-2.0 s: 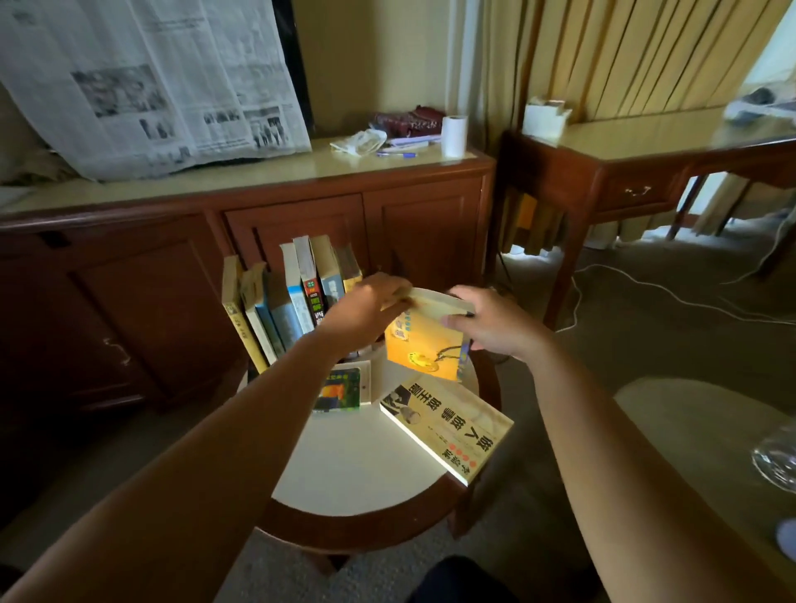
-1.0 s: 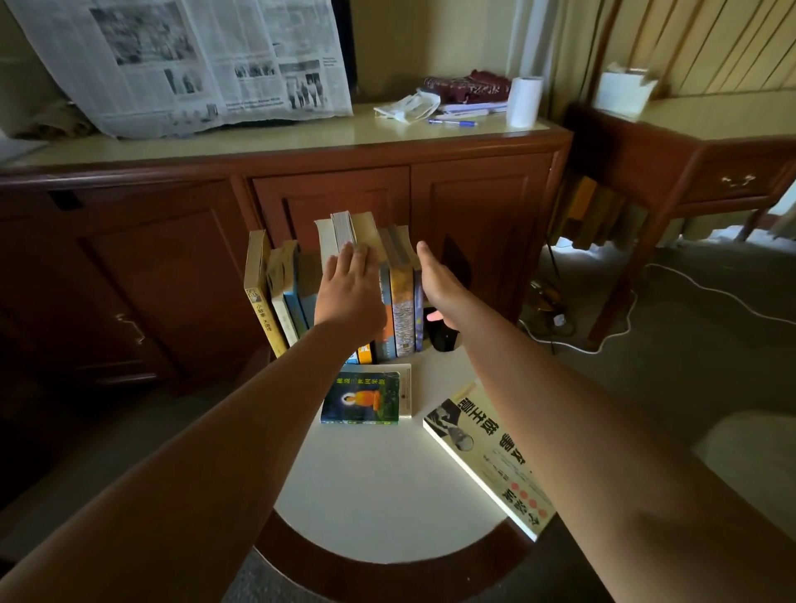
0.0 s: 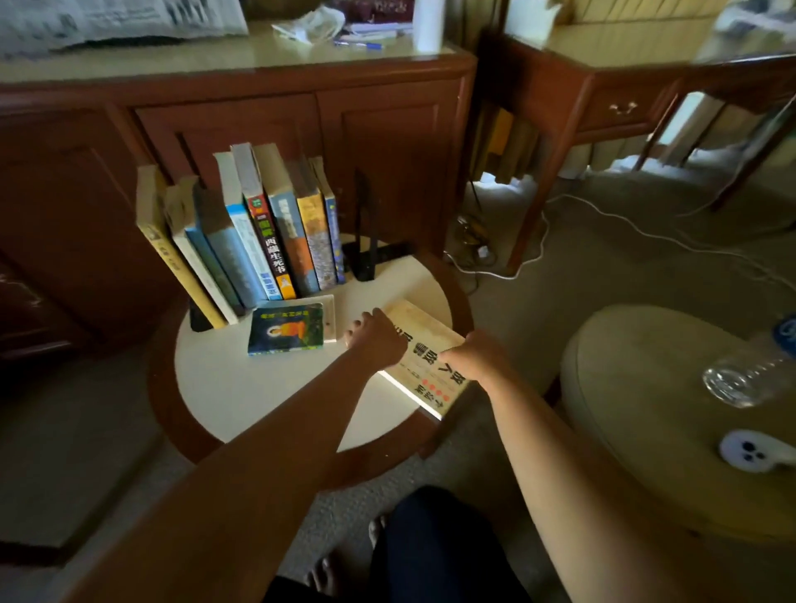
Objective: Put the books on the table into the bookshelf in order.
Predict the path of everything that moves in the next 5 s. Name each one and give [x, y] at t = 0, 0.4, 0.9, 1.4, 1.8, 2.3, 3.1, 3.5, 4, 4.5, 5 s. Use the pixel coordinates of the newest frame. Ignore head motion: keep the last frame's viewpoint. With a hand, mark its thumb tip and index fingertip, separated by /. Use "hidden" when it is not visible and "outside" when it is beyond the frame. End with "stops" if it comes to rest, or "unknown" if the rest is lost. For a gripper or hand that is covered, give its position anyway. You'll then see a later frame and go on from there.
cream book with large black Chinese title: [423, 357] [426, 375] [409, 309] [384, 226] [367, 205] [340, 205] [329, 223] stops
small green book with Buddha cover: [286, 328] [286, 328] [286, 328] [286, 328] [286, 328] [286, 328] [286, 328] [288, 328] [277, 326] [357, 267] [352, 234]
left hand: [400, 336]/[378, 319] [401, 359]/[368, 344] [365, 332]/[350, 317] [309, 305]/[322, 271] [326, 223]/[329, 169] [317, 229]/[322, 181] [310, 231]/[320, 183] [275, 339]/[277, 313] [268, 335]/[272, 321] [309, 235]/[329, 204] [320, 229]/[339, 180]
right hand: [441, 358]/[458, 355] [467, 334]/[468, 336] [457, 300]/[455, 297] [408, 201]/[408, 184] [382, 194]/[397, 165] [346, 187]/[359, 169] [354, 183]/[334, 198] [306, 300]/[314, 271] [307, 344]/[303, 319] [380, 279]/[383, 278] [367, 253]/[366, 248]

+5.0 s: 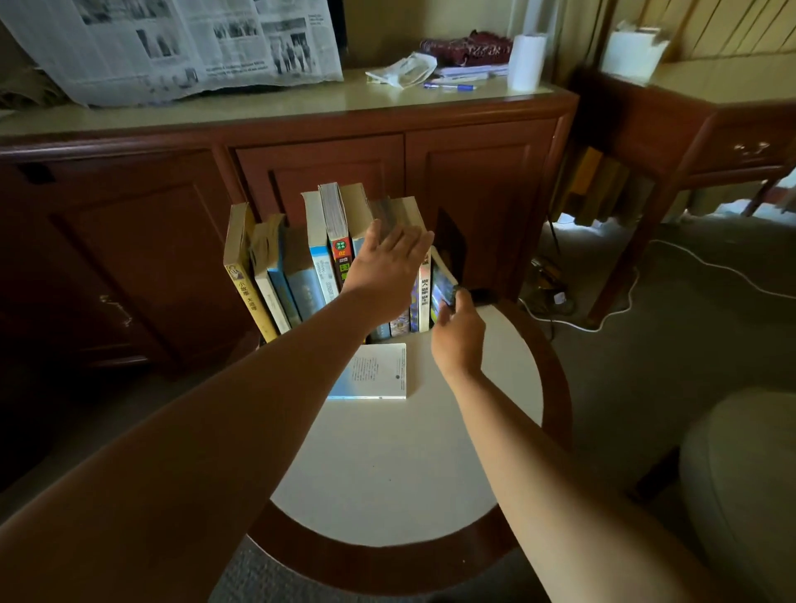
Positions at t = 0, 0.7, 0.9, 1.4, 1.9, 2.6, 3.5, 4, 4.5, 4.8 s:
thin white and light blue book: [369, 372] [369, 372] [369, 372] [353, 384] [374, 369] [498, 333] [485, 277] [449, 294] [438, 289] [437, 280]
left hand: [401, 275]/[427, 224] [392, 272]/[430, 223] [368, 309]/[393, 267] [333, 373]/[321, 368] [360, 338]/[365, 348] [444, 282]/[459, 269] [417, 307]/[439, 268] [413, 306]/[438, 265] [383, 329]/[399, 285] [381, 283]/[383, 225]
right hand: [449, 304]/[448, 298] [434, 324]/[444, 294] [432, 342]/[441, 311] [366, 405]/[368, 365] [407, 380]/[396, 365] [497, 325]/[505, 322] [487, 294]/[501, 264] [445, 301]/[450, 300] [436, 296]/[435, 286] [436, 299]/[435, 277]

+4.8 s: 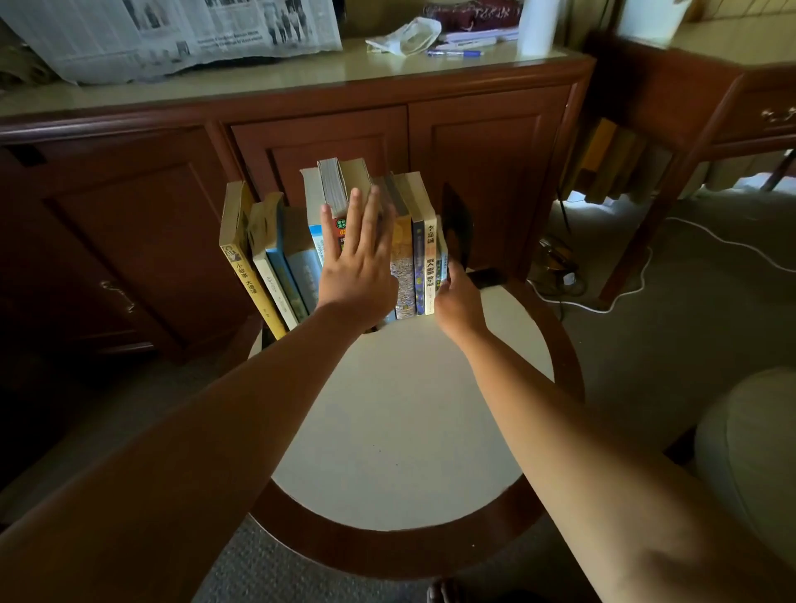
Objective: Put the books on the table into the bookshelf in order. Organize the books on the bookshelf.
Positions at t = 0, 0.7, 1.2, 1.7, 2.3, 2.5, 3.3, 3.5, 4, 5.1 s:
left hand: [385, 263]/[386, 200] [256, 288]/[186, 259] [273, 311]/[256, 288] [277, 306]/[252, 288] [285, 305]/[250, 301] [281, 307]/[257, 302] [281, 309]/[261, 305] [283, 309]/[264, 304] [289, 303]/[242, 298] [305, 243]/[313, 202]
right hand: [442, 278]/[441, 256] [341, 297]/[348, 254] [271, 290]/[268, 245] [289, 274]/[271, 239] [434, 277]/[473, 252] [440, 291]/[460, 271] [432, 298]/[452, 272] [429, 298]/[448, 272] [432, 293]/[474, 261] [374, 244]/[369, 195]

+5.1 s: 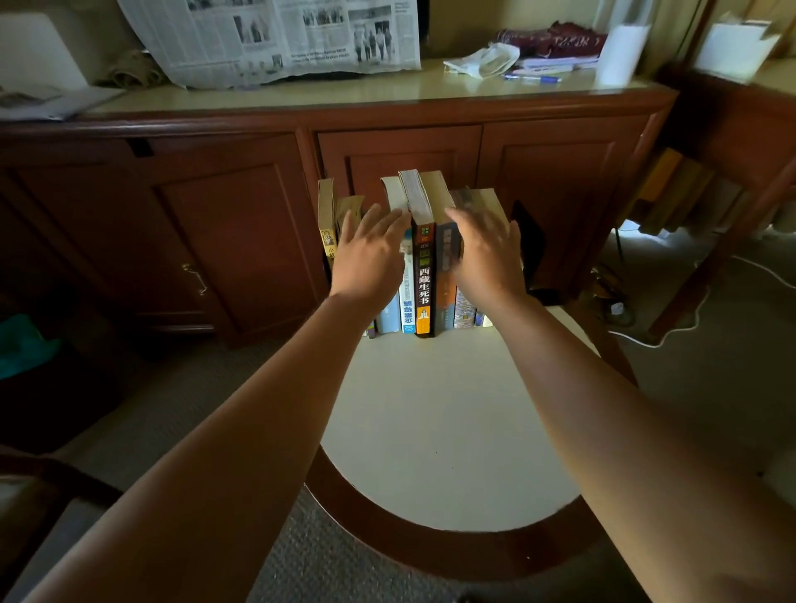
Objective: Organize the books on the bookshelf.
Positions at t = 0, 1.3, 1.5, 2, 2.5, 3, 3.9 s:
left hand: [389, 246]/[401, 208] [347, 252]/[344, 224] [340, 259]/[346, 213] [343, 247]/[339, 208] [338, 254]/[333, 211] [337, 257]/[316, 206] [336, 256]/[325, 229]
right hand: [450, 253]/[453, 206] [394, 260]/[376, 233] [392, 260]/[370, 228] [390, 254]/[369, 224] [386, 259]/[362, 230] [416, 270]/[421, 222] [407, 278]/[429, 236]

